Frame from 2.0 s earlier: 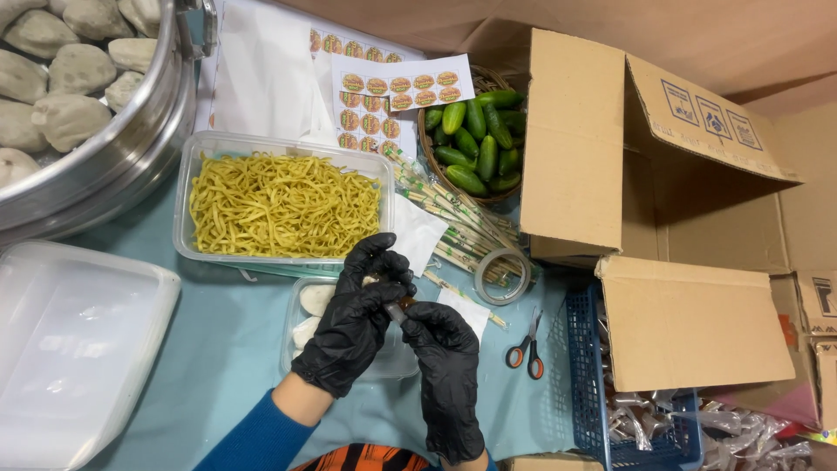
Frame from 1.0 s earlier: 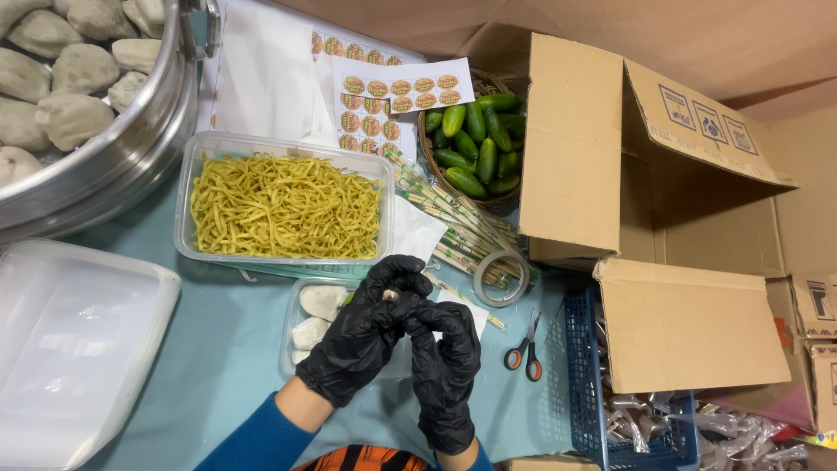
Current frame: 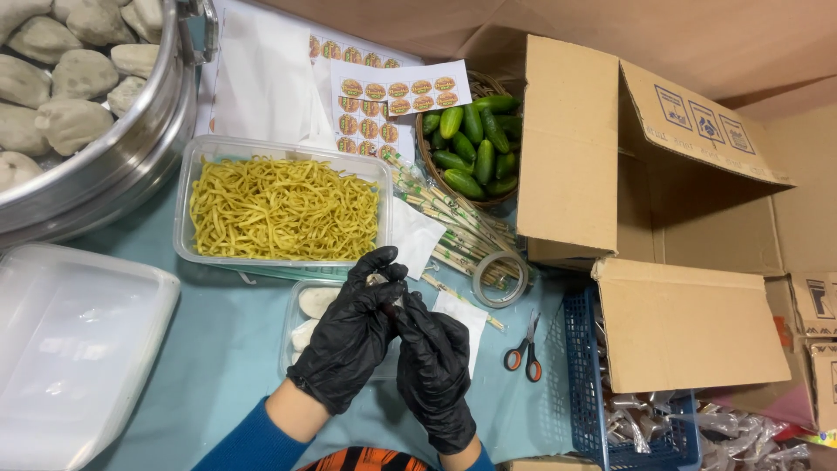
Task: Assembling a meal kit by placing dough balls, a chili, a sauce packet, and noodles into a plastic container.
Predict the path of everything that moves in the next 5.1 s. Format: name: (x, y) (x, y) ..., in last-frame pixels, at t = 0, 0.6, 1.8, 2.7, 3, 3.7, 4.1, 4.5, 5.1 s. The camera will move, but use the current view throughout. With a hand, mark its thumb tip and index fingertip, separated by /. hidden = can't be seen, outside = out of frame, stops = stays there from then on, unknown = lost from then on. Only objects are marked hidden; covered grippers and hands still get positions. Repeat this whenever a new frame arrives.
brown sauce packet: (395, 302) (415, 309) (381, 351) (382, 354) (381, 356) (374, 354) (381, 352) stops
left hand: (397, 289)/(391, 253) (395, 292)/(410, 279) (360, 347)/(371, 303) (378, 353)/(370, 351) (372, 354)/(369, 350) (354, 335)/(361, 298) (352, 336)/(366, 301) (338, 327)/(339, 300) (263, 291)/(263, 273)
right hand: (414, 329)/(402, 312) (425, 323)/(430, 306) (396, 346)/(393, 333) (404, 356)/(396, 345) (400, 355)/(396, 347) (390, 355)/(389, 345) (406, 338)/(404, 326) (403, 298)/(407, 274) (342, 234)/(311, 209)

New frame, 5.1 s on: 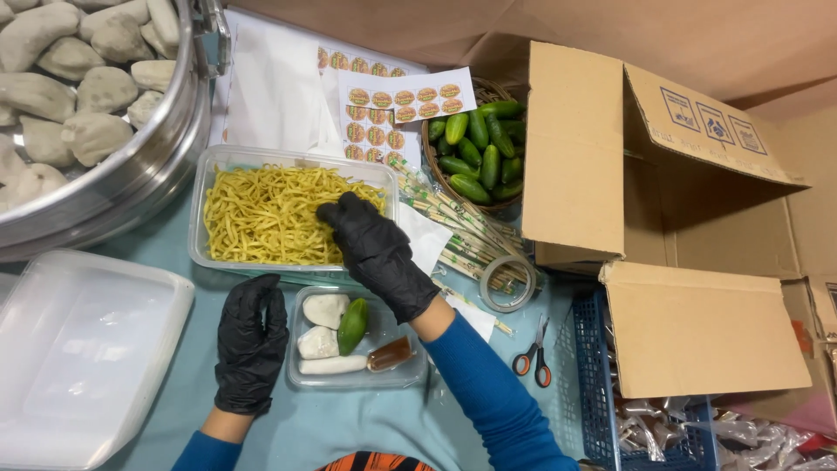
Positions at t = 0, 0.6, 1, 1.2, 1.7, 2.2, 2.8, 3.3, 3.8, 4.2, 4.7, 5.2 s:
handful of yellow noodles: hidden (343, 215) (362, 213) (406, 210) (475, 323) (415, 329) (387, 320) (384, 322) (384, 322) (384, 322) (384, 322) (393, 317)
left hand: (272, 296)/(272, 279) (274, 295)/(275, 282) (272, 295)/(274, 282) (273, 295)/(274, 282) (272, 292)/(273, 279) (273, 293)/(274, 281) (294, 304)/(264, 276) (296, 306)/(270, 278) (291, 299)/(271, 278) (289, 301)/(268, 279) (317, 309)/(323, 294) (376, 343)/(393, 314)
right hand: (349, 240)/(318, 217) (351, 221)/(325, 205) (368, 196)/(359, 186) (421, 196)/(418, 181) (460, 285)/(462, 280) (436, 316)/(431, 314) (401, 331)/(391, 319) (394, 313)/(399, 293) (380, 276)/(396, 270) (398, 322)/(398, 308) (406, 323)/(413, 314) (450, 356)/(419, 335)

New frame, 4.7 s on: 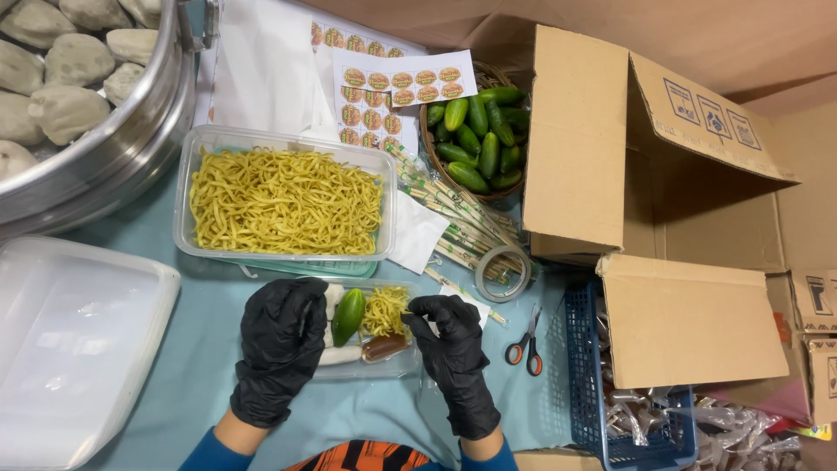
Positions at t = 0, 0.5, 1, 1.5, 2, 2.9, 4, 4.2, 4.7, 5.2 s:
left hand: (314, 300)/(320, 284) (374, 334)/(392, 305) (376, 336)/(382, 321) (396, 343)/(379, 334) (385, 333)/(385, 315) (403, 354)/(397, 332) (380, 331)/(379, 306) (378, 326)/(376, 313) (380, 331)/(386, 313) (305, 301)/(305, 285)
right hand: (404, 314)/(412, 304) (447, 346)/(416, 326) (433, 335)/(410, 316) (426, 336)/(410, 321) (406, 350)/(428, 309) (440, 350)/(409, 329) (412, 329)/(404, 300) (426, 319)/(423, 300) (414, 326)/(407, 303) (413, 268)/(411, 255)

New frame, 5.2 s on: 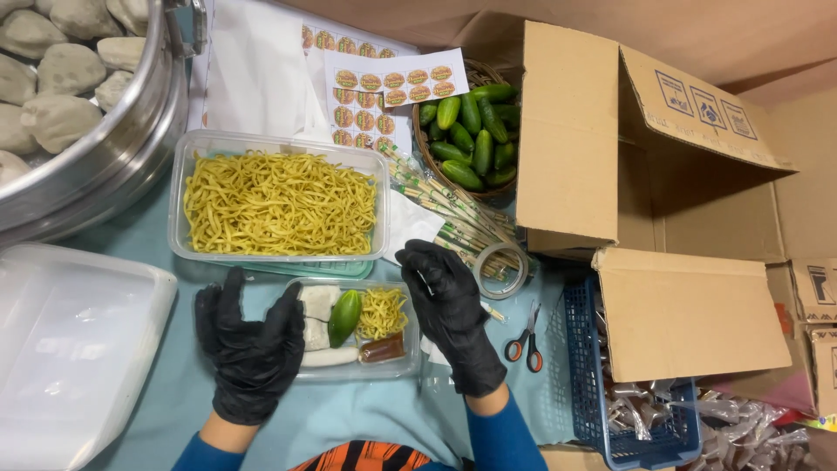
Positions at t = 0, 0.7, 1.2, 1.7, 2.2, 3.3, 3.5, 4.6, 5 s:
pinch of yellow noodles: hidden (353, 216) (442, 247) (402, 308) (386, 318) hidden hidden hidden hidden
left hand: (298, 303)/(297, 288) (269, 288)/(271, 271) (267, 285)/(269, 268) (280, 283)/(264, 258) (277, 286)/(274, 277) (374, 336)/(377, 316) (371, 331)/(369, 321) (305, 223)/(306, 200) (309, 191)/(304, 152)
right hand: (405, 269)/(401, 255) (359, 208)/(350, 201) (474, 244)/(472, 236) (408, 307)/(409, 302) (399, 329)/(389, 308) (399, 326)/(404, 298) (420, 326)/(398, 317) (436, 331)/(407, 309) (416, 314)/(423, 284)

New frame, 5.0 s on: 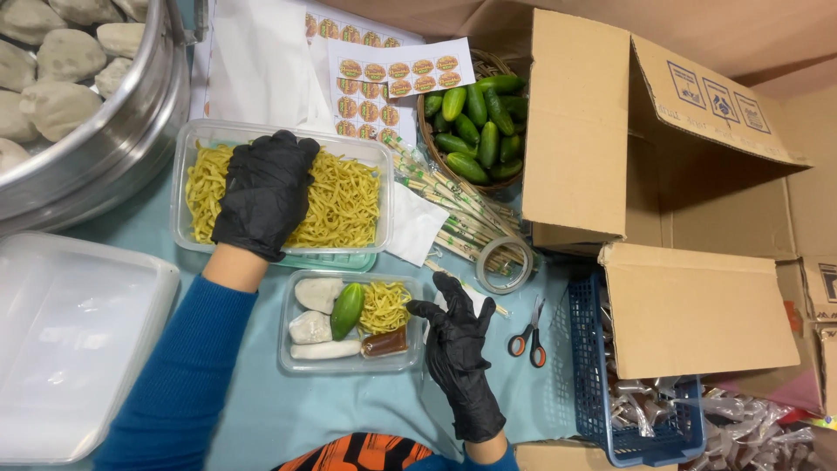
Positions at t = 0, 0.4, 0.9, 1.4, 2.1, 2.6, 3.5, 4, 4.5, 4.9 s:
pinch of yellow noodles: hidden (308, 148) (417, 201) (407, 299) (401, 295) hidden hidden hidden hidden hidden
left hand: (314, 183)/(309, 143) (308, 149)/(302, 113) (394, 178)/(408, 167) (399, 296)/(406, 289) (398, 307)/(397, 275) (394, 307)/(388, 265) (376, 323)/(375, 306) (369, 327)/(371, 310) (384, 324)/(395, 293) (390, 312)/(400, 278)
right hand: (421, 308)/(429, 277) (440, 320)/(412, 300) (444, 315)/(423, 296) (470, 308)/(452, 287) (455, 308)/(439, 289) (450, 302)/(431, 286) (426, 323)/(408, 301) (433, 320)/(407, 312) (437, 311)/(412, 293) (427, 305)/(409, 280)

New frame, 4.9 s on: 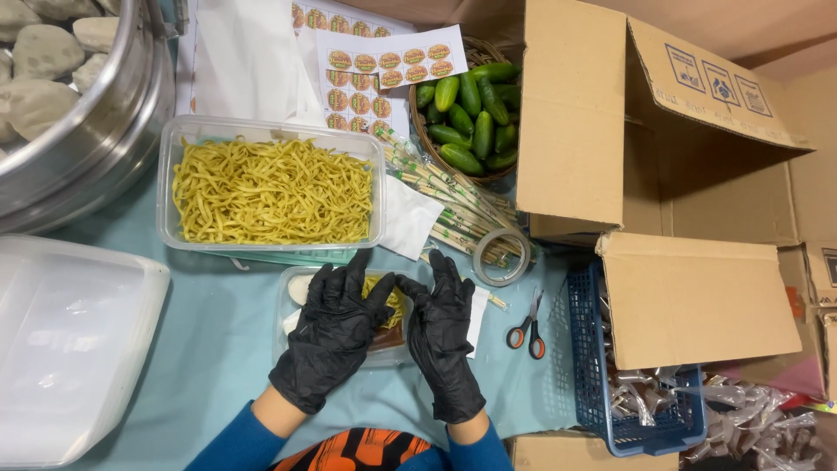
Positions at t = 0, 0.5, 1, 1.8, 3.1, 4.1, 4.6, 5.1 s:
left hand: (383, 307)/(392, 273) (382, 309)/(390, 273) (375, 310)/(376, 278) (373, 318)/(369, 289) (366, 326)/(378, 302) (291, 304)/(286, 285) (352, 342)/(364, 323) (354, 348)/(365, 326)
right hand: (421, 299)/(403, 275) (428, 301)/(403, 275) (421, 306)/(393, 277) (428, 308)/(401, 292) (414, 318)/(396, 302) (454, 307)/(440, 292) (369, 314)/(396, 274) (375, 300)/(380, 268)

